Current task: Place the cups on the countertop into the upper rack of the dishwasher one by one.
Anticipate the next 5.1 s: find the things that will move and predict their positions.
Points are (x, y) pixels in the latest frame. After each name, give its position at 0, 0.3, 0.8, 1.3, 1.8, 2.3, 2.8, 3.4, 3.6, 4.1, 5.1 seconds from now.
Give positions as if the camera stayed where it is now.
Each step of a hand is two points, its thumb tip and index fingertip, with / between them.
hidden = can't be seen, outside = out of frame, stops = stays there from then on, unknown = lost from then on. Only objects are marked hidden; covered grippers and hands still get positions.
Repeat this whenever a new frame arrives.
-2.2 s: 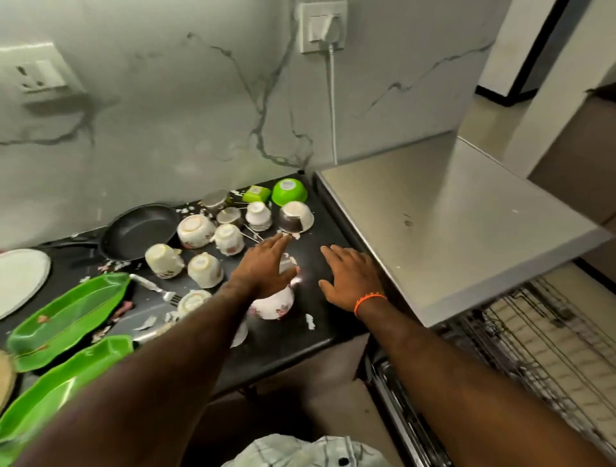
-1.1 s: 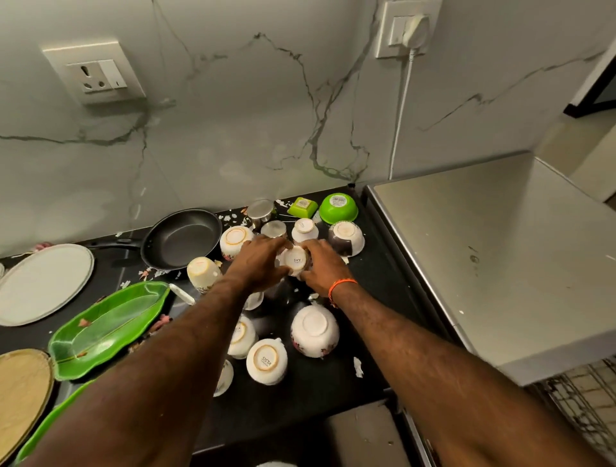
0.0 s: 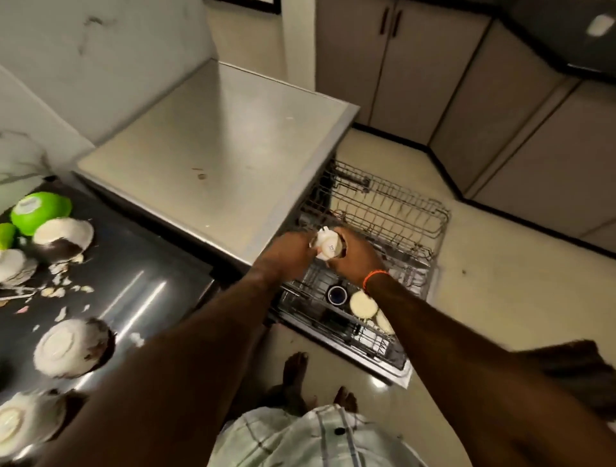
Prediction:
white floral teacup: (327, 244) (329, 271) (319, 281) (321, 280) (316, 284) stops
white floral teacup: (27, 424) (27, 424) (27, 424) (27, 424) (27, 424) (27, 424) (22, 424) (16, 425) (24, 420) (72, 389) (310, 266)
left hand: (318, 248)/(318, 243) (323, 273)/(326, 260) (312, 279)/(318, 269) (317, 281)/(318, 269) (320, 281)/(313, 249) (247, 288)/(241, 245) (56, 379)/(1, 343) (20, 449)/outside (32, 441)/outside (92, 413)/(39, 376) (316, 274)/(306, 247)
right hand: (324, 263)/(332, 236) (322, 285)/(336, 266) (318, 287)/(326, 280) (325, 288)/(332, 276) (323, 281)/(327, 246) (250, 274)/(242, 239) (93, 353)/(64, 320) (11, 455)/(6, 413) (26, 441)/(12, 407) (92, 403)/(62, 366) (310, 272)/(315, 256)

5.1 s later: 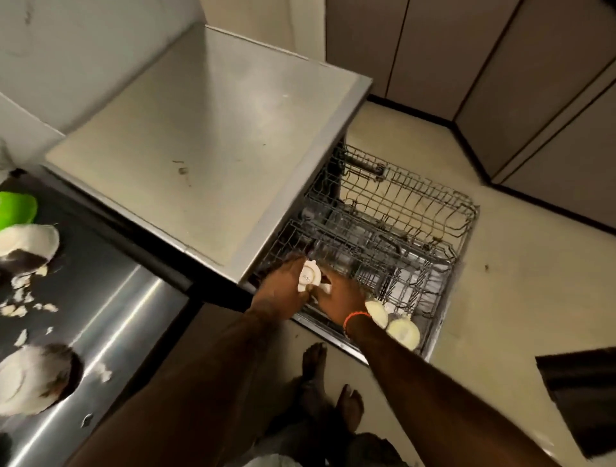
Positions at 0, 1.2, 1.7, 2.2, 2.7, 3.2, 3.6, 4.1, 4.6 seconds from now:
white floral teacup: outside outside outside outside outside outside outside outside (181, 312)
left hand: (315, 289)/(304, 255) (308, 285)/(299, 255) (323, 306)/(306, 265) (232, 332)/(196, 281) outside outside outside outside (185, 341)/(160, 288)
right hand: (308, 286)/(315, 265) (321, 285)/(333, 265) (326, 306)/(337, 261) (251, 315)/(245, 255) (65, 393)/(25, 337) outside outside outside (197, 336)/(187, 281)

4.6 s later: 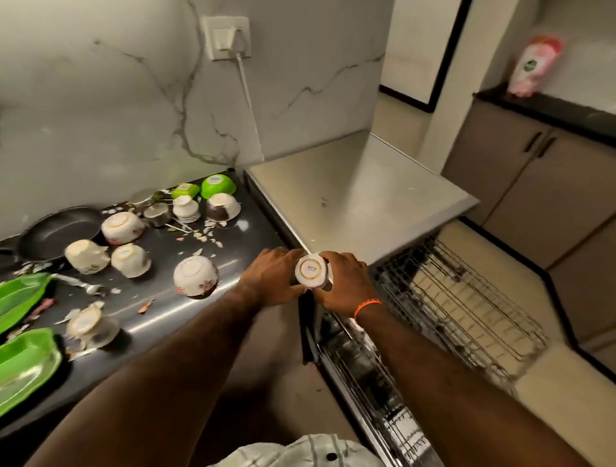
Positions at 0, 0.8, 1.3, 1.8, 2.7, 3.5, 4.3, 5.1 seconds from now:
white floral teacup: (311, 272) (431, 332) (452, 374) (450, 380) (449, 376) hidden hidden hidden
left hand: (307, 288)/(307, 252) (417, 329)/(432, 312) (446, 374)/(456, 363) (446, 387)/(457, 371) (443, 374)/(449, 358) (445, 324)/(454, 291) (363, 266)/(354, 229) (157, 260)/(126, 239)
right hand: (313, 290)/(320, 258) (428, 344)/(451, 326) (453, 387)/(468, 375) (449, 386)/(462, 379) (448, 390)/(472, 375) (440, 336)/(473, 318) (374, 279)/(384, 245) (187, 262)/(181, 234)

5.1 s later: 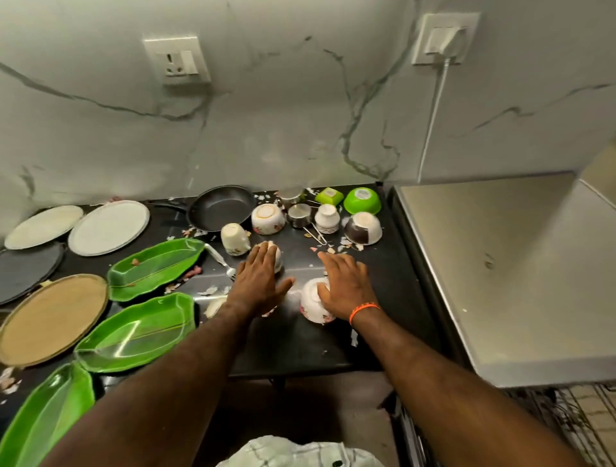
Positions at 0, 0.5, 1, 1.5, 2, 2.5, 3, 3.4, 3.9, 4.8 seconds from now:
white floral teacup: (273, 257) (267, 255) (288, 252) (382, 277) (568, 390) outside outside outside outside outside
left hand: (293, 275)/(272, 242) (266, 269)/(257, 244) (287, 268)/(279, 235) (380, 297)/(376, 251) (565, 412)/(566, 358) outside outside outside outside outside
right hand: (320, 287)/(321, 254) (274, 268)/(279, 239) (292, 266)/(298, 236) (386, 300)/(395, 261) (556, 418)/(592, 378) outside outside outside outside outside

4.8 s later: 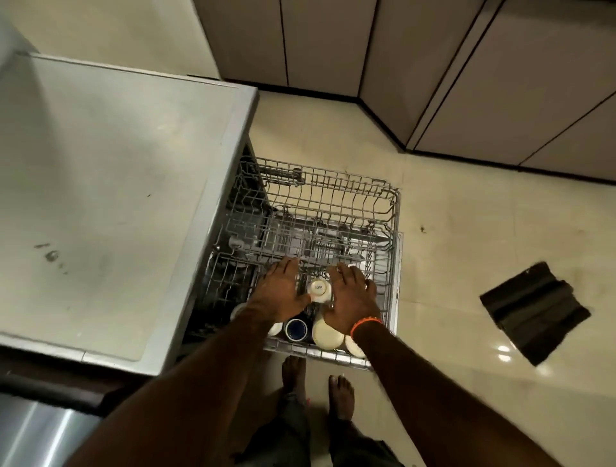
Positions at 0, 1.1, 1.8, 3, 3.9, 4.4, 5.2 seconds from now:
white floral teacup: outside outside outside outside (294, 297) (294, 283) (294, 282)
left hand: (310, 295)/(295, 255) outside outside outside (281, 318)/(292, 294) (286, 290)/(290, 271) (290, 286)/(292, 271)
right hand: (320, 307)/(331, 264) outside outside outside (297, 316)/(296, 275) (295, 298)/(303, 275) (296, 296)/(304, 276)

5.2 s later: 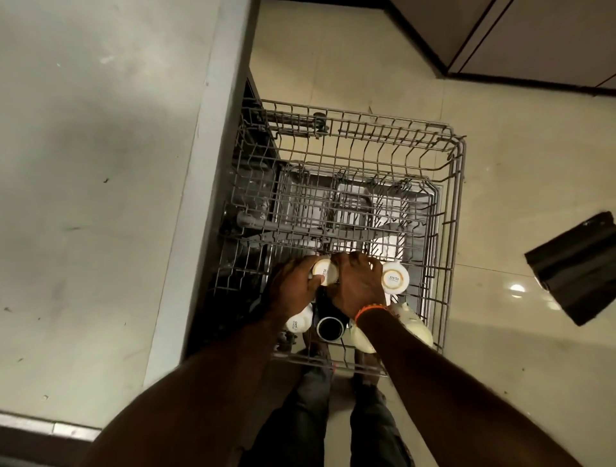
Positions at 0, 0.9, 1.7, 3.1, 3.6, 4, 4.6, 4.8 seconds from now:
left hand: (320, 277)/(321, 256) (331, 286)/(308, 246) (305, 425)/(246, 355) outside outside outside outside outside
right hand: (327, 289)/(336, 261) (346, 291)/(362, 243) (301, 393)/(279, 309) outside outside outside outside outside

